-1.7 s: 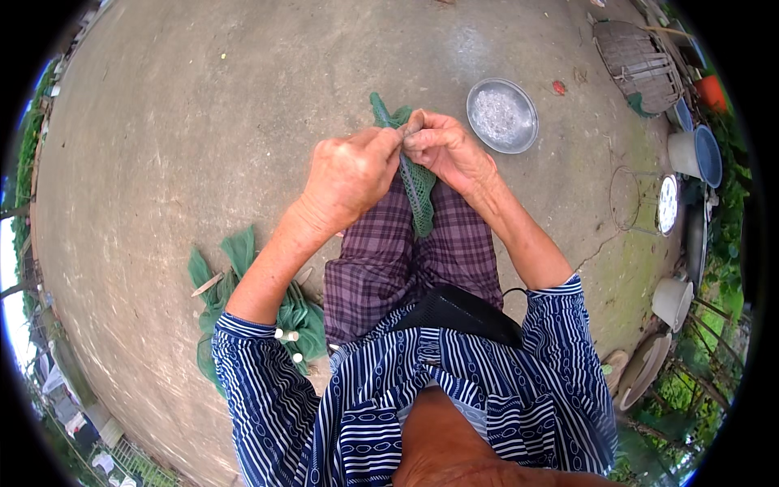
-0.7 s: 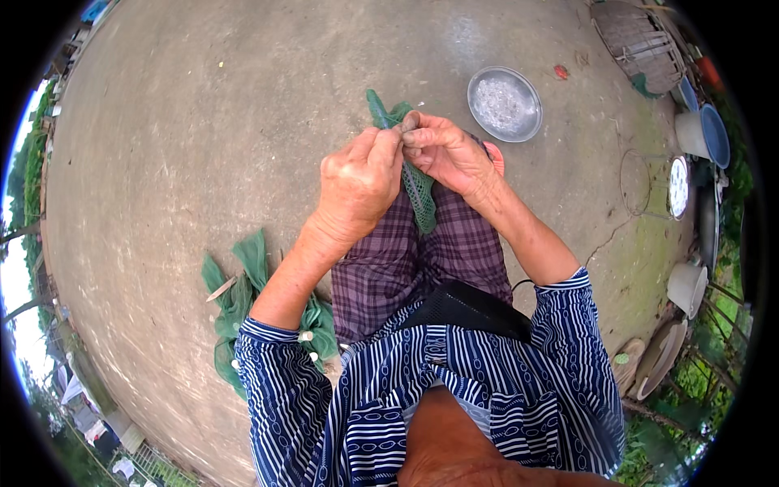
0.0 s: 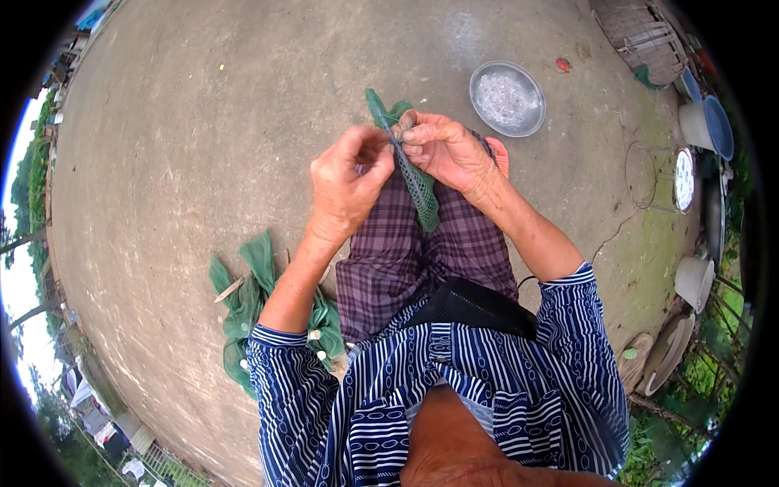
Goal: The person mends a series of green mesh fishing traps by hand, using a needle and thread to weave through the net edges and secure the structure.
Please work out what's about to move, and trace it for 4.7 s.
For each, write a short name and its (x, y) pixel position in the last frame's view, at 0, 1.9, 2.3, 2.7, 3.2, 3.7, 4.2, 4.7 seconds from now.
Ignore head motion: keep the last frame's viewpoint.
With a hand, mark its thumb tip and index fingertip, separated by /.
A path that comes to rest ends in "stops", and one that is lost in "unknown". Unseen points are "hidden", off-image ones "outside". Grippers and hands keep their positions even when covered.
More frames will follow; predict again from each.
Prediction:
green mesh fishing trap: (413, 170) (437, 98) (444, 92) (385, 138) (445, 98) (438, 99) (431, 104) (394, 97)
left hand: (384, 146)/(379, 139) (372, 125)/(345, 95) (307, 92)/(301, 79) (372, 11)/outside (342, 34)/(350, 6) (396, 63)/(401, 69) (385, 50)/(391, 53) (312, 54)/(317, 52)
right hand: (414, 133)/(410, 129) (520, 30)/(505, 21) (517, 20)/(513, 15) (413, 101)/(426, 54) outside/(430, 11) (437, 13)/(453, 45) (387, 104)/(382, 93) (396, 138)/(396, 151)

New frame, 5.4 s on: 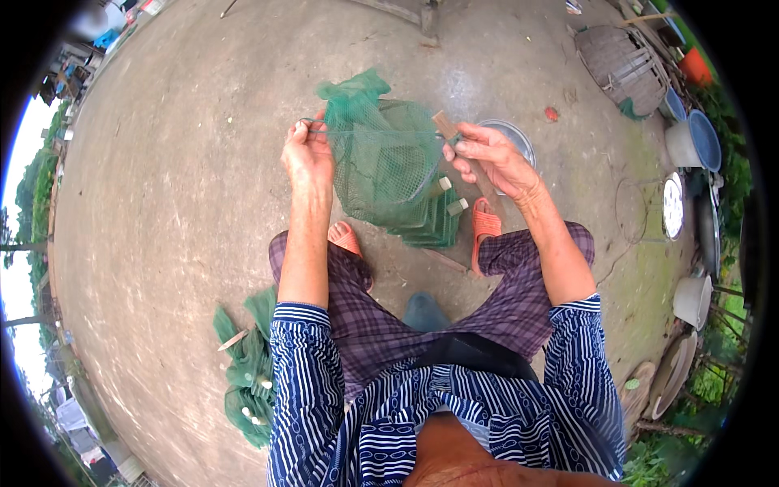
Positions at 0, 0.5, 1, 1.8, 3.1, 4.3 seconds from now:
green mesh fishing trap: (389, 164) (433, 166) (461, 157) (466, 161) (480, 196) (451, 173)
flat wooden stake with cord: (466, 158) hidden hidden hidden (441, 132) (408, 122)
left hand: (299, 123)/(300, 122) (420, 125)/(423, 131) (454, 141)/(455, 147) (434, 115)/(443, 112) (440, 136)/(439, 130) (368, 111)/(368, 119)
right hand: (462, 141)/(446, 137) (469, 151)/(471, 142) (468, 144)/(470, 129) (503, 119)/(477, 93) (456, 140)/(458, 137) (473, 114)/(475, 137)

